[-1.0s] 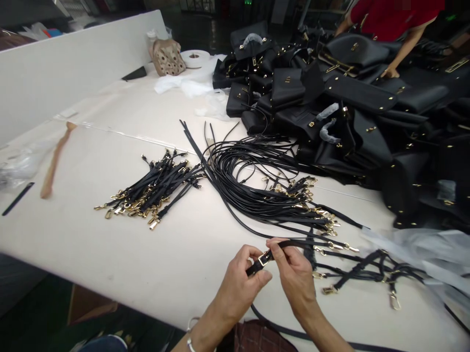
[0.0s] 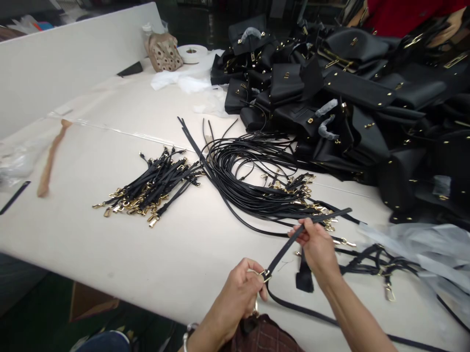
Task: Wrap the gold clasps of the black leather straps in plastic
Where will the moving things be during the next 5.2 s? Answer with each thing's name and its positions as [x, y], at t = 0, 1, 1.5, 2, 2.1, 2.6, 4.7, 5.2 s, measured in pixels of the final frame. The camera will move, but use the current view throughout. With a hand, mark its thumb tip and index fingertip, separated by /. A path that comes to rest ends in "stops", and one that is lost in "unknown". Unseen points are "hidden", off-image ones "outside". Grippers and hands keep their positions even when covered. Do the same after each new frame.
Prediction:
long black leather strap with gold clasp: [294, 306] [293, 305] [249, 270] [273, 253] [267, 251] [249, 233] [247, 256] [211, 267]
short black strap with gold buckle: [259, 284] [248, 258] [242, 246] [209, 251] [210, 253] [220, 247] hidden [125, 245]
left hand: [263, 266]/[260, 268] [258, 258]/[254, 252] [248, 240]/[247, 238] [214, 223]/[217, 216] [218, 228]/[221, 221] [221, 228]/[228, 235] unknown
right hand: [299, 217]/[294, 225] [260, 250]/[260, 254] [252, 272]/[252, 275] [291, 256]/[289, 256] [276, 251]/[274, 250] [251, 242]/[251, 240] [422, 302]/[407, 295] unknown

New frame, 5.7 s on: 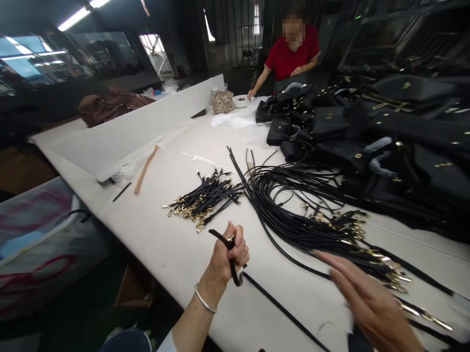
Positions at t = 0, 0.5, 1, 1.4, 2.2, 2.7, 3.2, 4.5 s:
long black leather strap with gold clasp: [283, 309] [318, 332] [312, 314] [312, 311] [306, 307] [318, 326] [315, 325] [310, 320]
short black strap with gold buckle: [234, 268] [274, 309] [274, 264] [287, 266] [286, 275] [282, 280] [288, 279] [280, 279]
left hand: [232, 222]/[234, 245] [299, 272]/[289, 284] [283, 269]/[282, 258] [292, 270]/[293, 262] [301, 277]/[305, 278] [295, 282]/[293, 293] [289, 263]/[289, 293] [290, 275]/[292, 276]
right hand: [316, 266]/[300, 248] [283, 277]/[280, 287] [315, 266]/[318, 281] [308, 272]/[308, 285] [290, 257]/[280, 247] [337, 240]/[314, 235] [314, 261]/[301, 268] [306, 284]/[298, 276]

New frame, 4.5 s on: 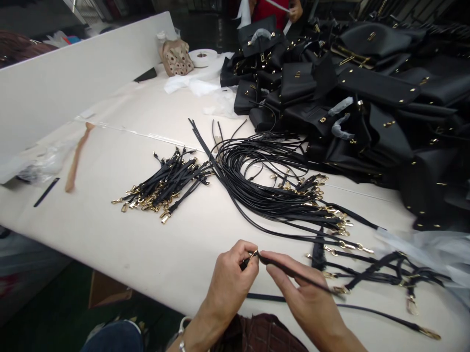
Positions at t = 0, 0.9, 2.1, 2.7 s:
left hand: [256, 256]/[258, 255] [262, 265]/[263, 263] [262, 267]/[260, 262] [262, 270]/[256, 264]
right hand: [270, 265]/[263, 256] [266, 253]/[257, 244] [266, 241]/[285, 260] [265, 255]/[277, 268]

